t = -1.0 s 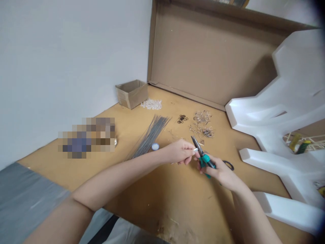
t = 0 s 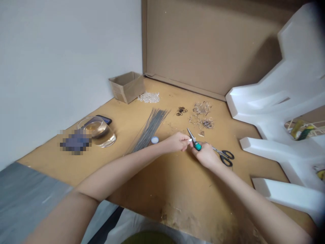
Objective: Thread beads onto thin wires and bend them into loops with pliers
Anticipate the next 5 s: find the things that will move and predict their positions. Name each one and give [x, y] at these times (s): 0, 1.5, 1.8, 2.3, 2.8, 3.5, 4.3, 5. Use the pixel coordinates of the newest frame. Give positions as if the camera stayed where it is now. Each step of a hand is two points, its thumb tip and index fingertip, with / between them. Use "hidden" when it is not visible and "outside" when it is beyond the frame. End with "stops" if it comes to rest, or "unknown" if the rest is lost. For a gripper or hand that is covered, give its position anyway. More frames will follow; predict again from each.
green-handled pliers: [196, 144] [201, 144] [202, 144] [203, 146] [202, 145] [203, 145] [201, 148] [201, 148]
right hand: [192, 147]/[194, 153] [198, 149]/[199, 152] [199, 150]/[201, 154] [201, 153]/[197, 151] [201, 150]/[201, 151] [202, 149]/[204, 148] [197, 151]/[197, 152] [200, 153]/[199, 153]

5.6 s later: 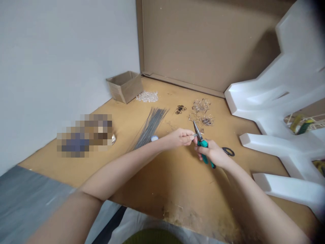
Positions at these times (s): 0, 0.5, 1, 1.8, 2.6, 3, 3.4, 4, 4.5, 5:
green-handled pliers: [202, 142] [203, 141] [212, 144] [206, 165] stops
thin straight gray wire: [187, 138] [188, 139] [186, 137] [192, 143] [191, 146] [207, 140] [219, 140] [214, 147] stops
fine shiny wire with pale tip: [193, 136] [195, 138] [191, 135] [196, 143] [188, 147] [190, 149] [180, 145] [178, 135] [179, 137] [184, 143]
left hand: [197, 138]/[196, 144] [198, 140]/[199, 146] [194, 136]/[194, 141] [200, 148]/[203, 150] [190, 150]/[194, 153] [192, 149]/[193, 156] [181, 148]/[179, 151] [183, 134]/[179, 137] [184, 140]/[183, 142] [189, 145]/[186, 147]
right hand: [197, 147]/[197, 151] [202, 148]/[201, 147] [208, 150]/[207, 149] [200, 145]/[199, 141] [193, 143]/[191, 143] [217, 133]/[215, 132] [232, 136]/[229, 135] [227, 141]/[225, 139] stops

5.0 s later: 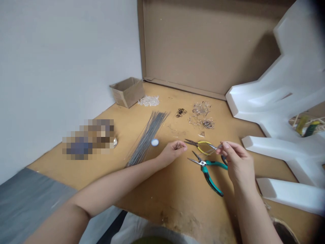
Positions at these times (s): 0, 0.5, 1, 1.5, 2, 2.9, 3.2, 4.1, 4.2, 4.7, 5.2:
green-handled pliers: [206, 168] [206, 168] [206, 168] [206, 168] [206, 168] [216, 157] [211, 153] [211, 158] stops
thin straight gray wire: [213, 150] [209, 150] [201, 158] [195, 160] [191, 159] [179, 156] [182, 145] [190, 155] [190, 155] [191, 157] [192, 157]
fine shiny wire with pale tip: [183, 146] [181, 142] [183, 149] [193, 159] [192, 157] [187, 152] [195, 136] [202, 148] [202, 149] [204, 151] [203, 153]
left hand: [188, 148]/[185, 150] [180, 140]/[185, 145] [183, 152]/[182, 149] [196, 165]/[197, 167] [195, 165]/[193, 168] [189, 152]/[187, 156] [193, 142]/[191, 145] [204, 152]/[201, 155] [203, 153]/[201, 157] stops
right hand: [224, 144]/[222, 143] [220, 146]/[219, 144] [211, 148]/[210, 148] [199, 156]/[196, 156] [195, 159]/[194, 159] [216, 167]/[210, 159] [211, 166]/[203, 155] [213, 172]/[204, 161] [213, 172]/[203, 161] [212, 172]/[206, 164] [208, 169]/[205, 166]

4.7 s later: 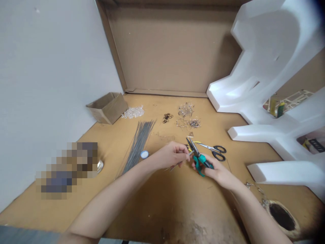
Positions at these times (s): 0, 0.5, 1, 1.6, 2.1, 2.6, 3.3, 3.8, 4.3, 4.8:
thin straight gray wire: [179, 162] [180, 162] [182, 158] [184, 158] [184, 157] [183, 159] stops
left hand: [191, 156]/[189, 161] [190, 158]/[189, 163] [190, 155]/[189, 160] [189, 156]/[188, 163] [189, 153]/[190, 158] [194, 154]/[196, 161] [191, 154]/[192, 160] stops
right hand: [203, 172]/[196, 165] [199, 169]/[196, 167] [193, 160]/[199, 164] [196, 163]/[196, 164] [193, 160]/[196, 163] [197, 166]/[194, 162] [197, 164]/[194, 162] [200, 166]/[195, 163] [199, 166]/[196, 166] [196, 164]/[192, 162]

